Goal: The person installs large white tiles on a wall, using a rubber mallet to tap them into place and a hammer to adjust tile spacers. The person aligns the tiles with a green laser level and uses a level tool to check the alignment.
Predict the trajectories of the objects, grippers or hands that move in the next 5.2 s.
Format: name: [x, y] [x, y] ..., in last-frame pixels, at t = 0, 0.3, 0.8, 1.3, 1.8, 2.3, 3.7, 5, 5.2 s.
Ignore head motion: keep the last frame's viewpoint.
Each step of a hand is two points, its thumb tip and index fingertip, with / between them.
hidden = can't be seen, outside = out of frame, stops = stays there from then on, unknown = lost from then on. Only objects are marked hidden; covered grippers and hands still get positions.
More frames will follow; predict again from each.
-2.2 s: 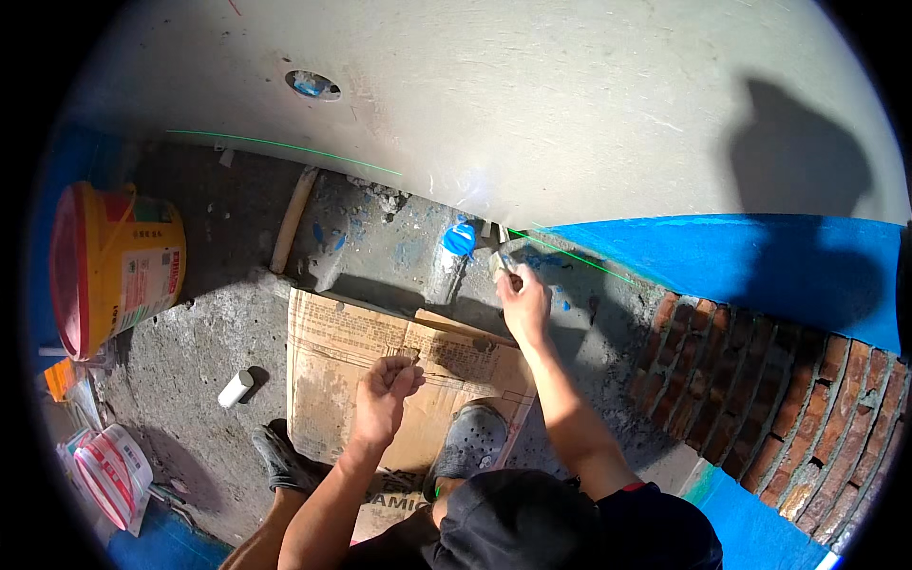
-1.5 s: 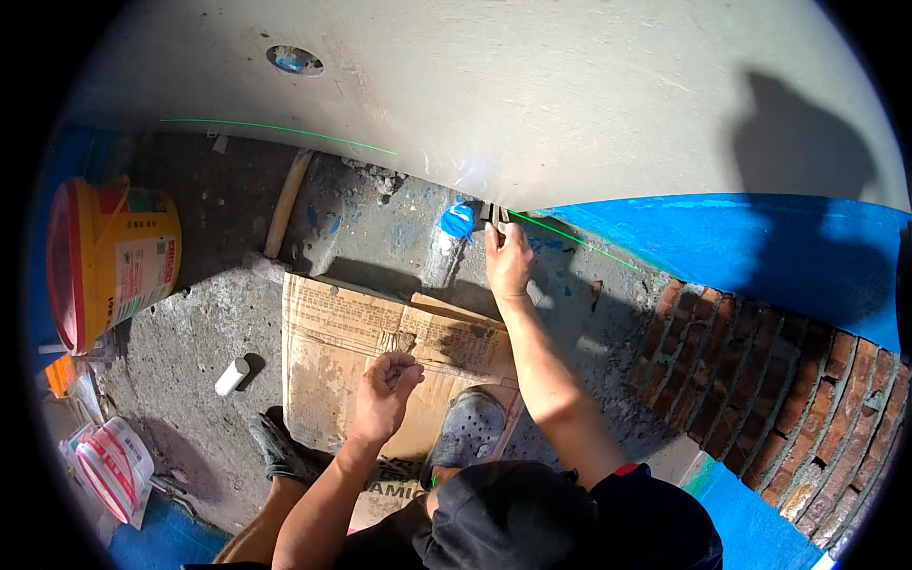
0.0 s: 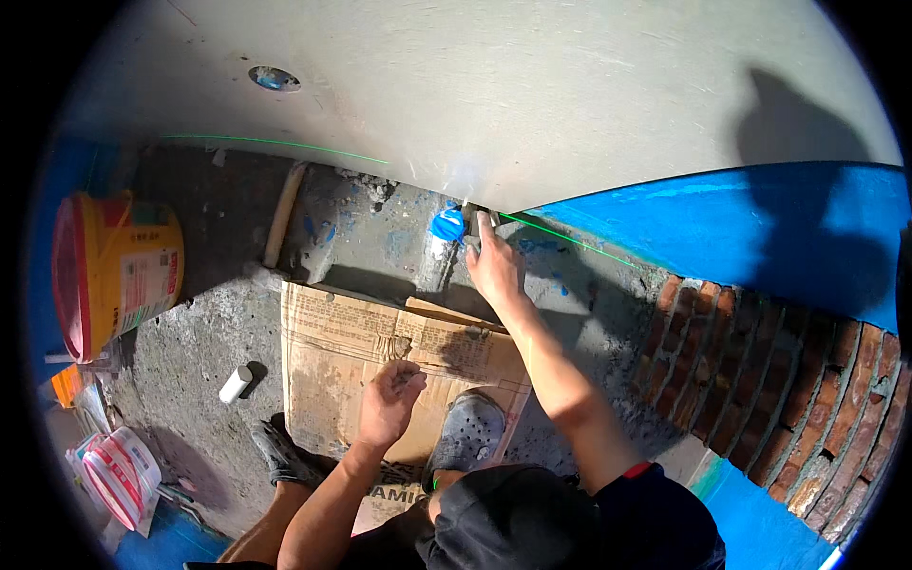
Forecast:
small white tile shim: [476, 225] [482, 221] [482, 218] [474, 213] [508, 250] hidden hidden hidden hidden
left hand: [423, 378]/[419, 373] [425, 382]/[421, 378] [423, 374]/[421, 368] [429, 384]/[425, 381] [425, 384]/[420, 378] [256, 428]/[257, 418] [262, 475]/[260, 467] [125, 295]/[129, 288] [134, 354]/[145, 353]
right hand: [471, 247]/[485, 215] [471, 257]/[486, 228] [488, 254]/[498, 239] [470, 238]/[470, 211] [516, 260]/[522, 243] [484, 263]/[499, 236] [538, 251]/[550, 244] [86, 356]/[79, 311] [82, 363]/[69, 325]

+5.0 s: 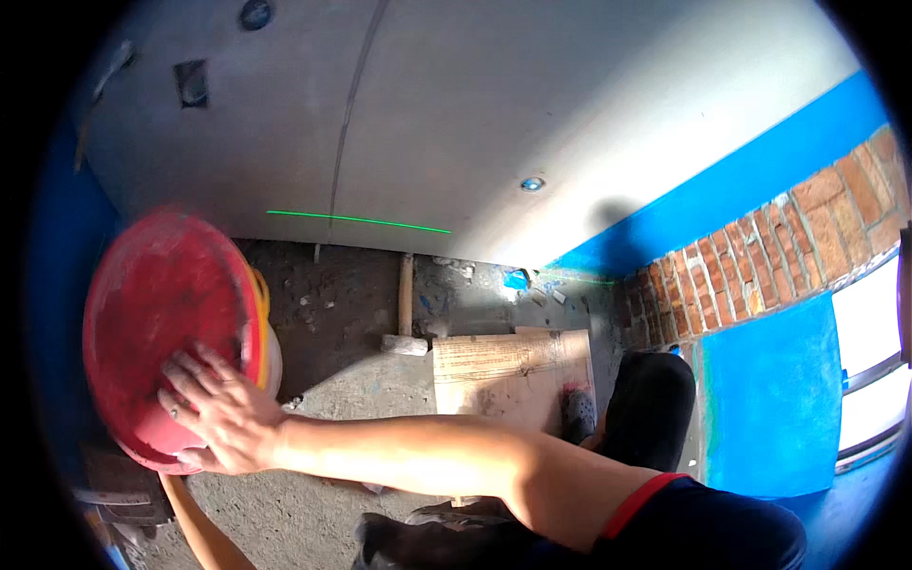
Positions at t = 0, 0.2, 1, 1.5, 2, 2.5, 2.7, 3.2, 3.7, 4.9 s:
flat metal chisel: hidden hidden [529, 356] [566, 318] [565, 319] [575, 313] stops
small grey-brown tile shim: [546, 287] [546, 287] [546, 287] [546, 287] [546, 287] [546, 287] [546, 287] [531, 279] [522, 274] [519, 276]
left hand: [149, 421]/[147, 417] [208, 482]/[223, 479] [522, 445]/[508, 443] [540, 373]/[531, 382] [536, 366]/[539, 371] [532, 383]/[525, 386] [521, 372]/[516, 373] [510, 392]/[501, 394] [511, 393]/[503, 396] [508, 388]/[503, 388]
right hand: [188, 458]/[168, 386] [209, 454]/[176, 390] [512, 397]/[492, 408] [545, 368]/[542, 378] [562, 368]/[568, 360] [558, 323]/[557, 313] [535, 314]/[542, 299] [520, 295]/[527, 292] [514, 288]/[519, 286] [553, 309]/[556, 297]

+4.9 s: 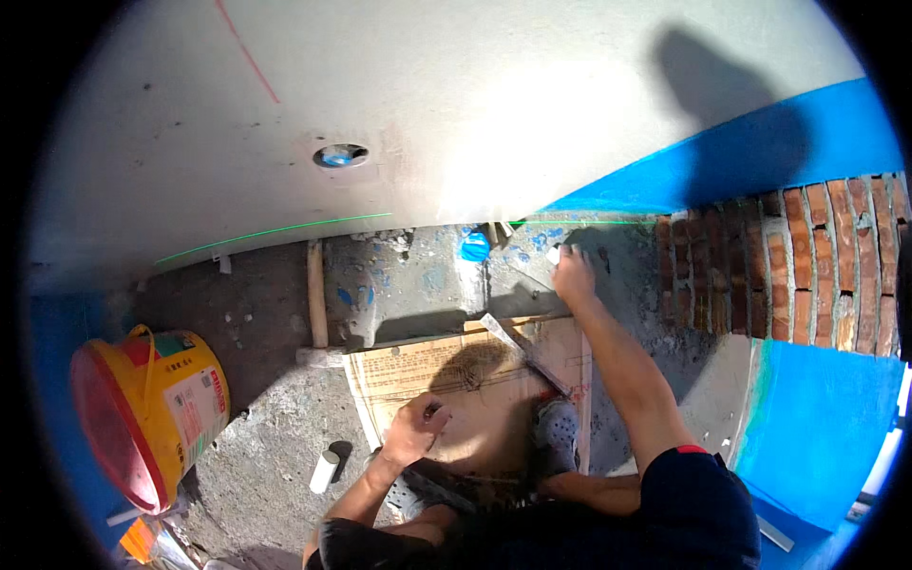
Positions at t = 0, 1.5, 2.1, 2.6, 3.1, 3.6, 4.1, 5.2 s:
flat metal chisel: [524, 355] [438, 272] [440, 270] [433, 268] [424, 268] hidden hidden [439, 274]
left hand: [446, 416]/[443, 412] [425, 247]/[426, 239] [442, 299]/[442, 306] [437, 300]/[428, 305] [449, 317]/[438, 314] [451, 268]/[443, 280] [421, 255]/[414, 270] [453, 293]/[445, 303]
right hand: [556, 270]/[563, 251] [433, 313]/[450, 310] [498, 251]/[509, 240] [490, 255]/[494, 251] [485, 248]/[486, 245] [493, 232]/[497, 232] [470, 215]/[475, 215] [498, 243]/[502, 236]

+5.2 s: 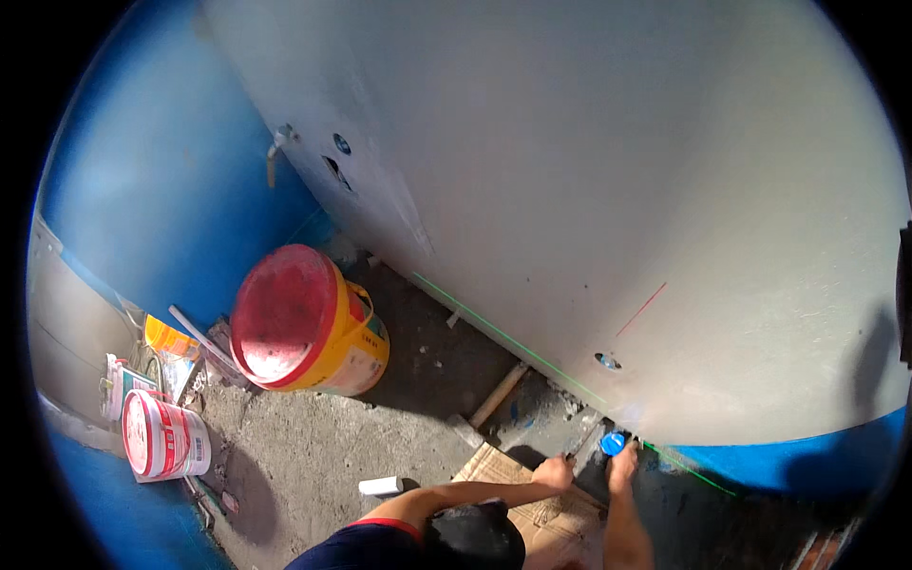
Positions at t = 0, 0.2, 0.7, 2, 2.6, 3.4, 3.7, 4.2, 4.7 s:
white rubber mallet: hidden hidden hidden [210, 368] [210, 368] [198, 388] [208, 369] [231, 361] [445, 299]
flat metal chisel: [581, 443] [583, 447] [490, 438] [376, 439] stops
square float with long white handle: [217, 351] [217, 351] [217, 351] [185, 352] [183, 329] [206, 314] stops
left hand: [575, 460]/[563, 463] [577, 460]/[565, 462] [482, 469]/[480, 471] [216, 339]/[208, 344] [220, 305]/[218, 311] [259, 351]/[260, 350] [231, 362]/[232, 361] [335, 410]/[344, 401] [337, 449]/[362, 406]
right hand: [624, 449]/[630, 446] [629, 448]/[635, 446] [629, 450]/[635, 449] [269, 394]/[265, 352] [275, 394]/[267, 352] [273, 399]/[266, 357] [268, 397]/[263, 354] [248, 389]/[248, 348] [387, 425]/[410, 430]

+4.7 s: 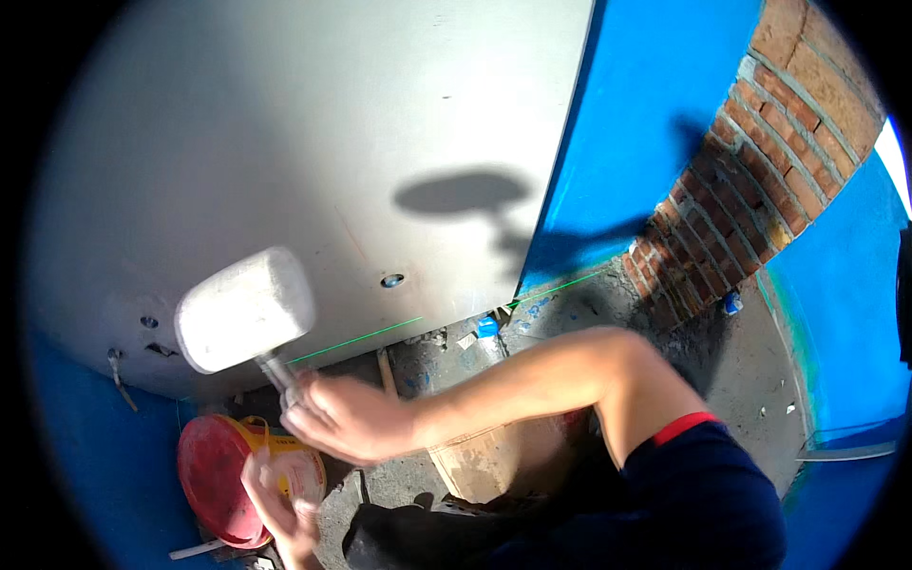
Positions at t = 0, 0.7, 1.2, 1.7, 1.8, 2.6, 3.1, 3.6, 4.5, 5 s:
white rubber mallet: [249, 313] [531, 388] [509, 332] [500, 295] [520, 275] [363, 340] [295, 337] [344, 314] hidden hidden
left hand: [305, 477]/[293, 440] [229, 178]/[208, 190] [219, 187]/[201, 199] [269, 180]/[201, 165] [258, 144]/[187, 123] [222, 42]/outside [219, 75]/[201, 13] [217, 109]/[195, 51] unknown
right hand: [305, 426]/[324, 422] [564, 373]/[557, 359] [534, 325]/[538, 315] [542, 304]/[550, 304] [552, 295]/[562, 294] [423, 334]/[443, 312] [373, 306]/[404, 292] [433, 324]/[439, 321] outside unknown

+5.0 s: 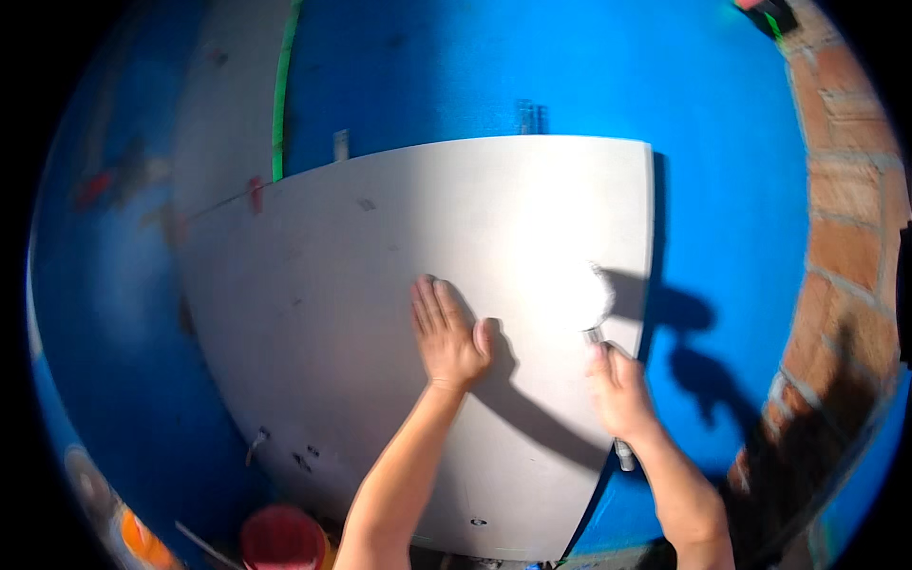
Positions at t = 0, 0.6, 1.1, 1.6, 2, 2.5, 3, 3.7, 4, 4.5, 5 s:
white rubber mallet: [581, 296] [494, 239] [357, 257] [307, 289] [266, 291] [606, 308] [583, 279] [538, 365] [525, 446] [499, 447] [537, 491]
left hand: [482, 321]/[438, 285] [489, 316]/[435, 281] [491, 313]/[442, 275] [489, 314]/[470, 294] [488, 315]/[454, 288] [488, 312]/[439, 277] [457, 307]/[410, 274] [460, 295]/[416, 261] [555, 295]/[540, 243] [553, 290]/[546, 242] [552, 309]/[527, 267]
right hand: [586, 348]/[586, 370] [517, 289]/[531, 302] [410, 279]/[446, 287] [353, 299]/[390, 310] [338, 303]/[373, 311] [577, 358]/[570, 357] [584, 347]/[578, 357] [559, 418]/[558, 427] [546, 488]/[546, 503] [525, 487]/[539, 493] [550, 512]/[561, 523]

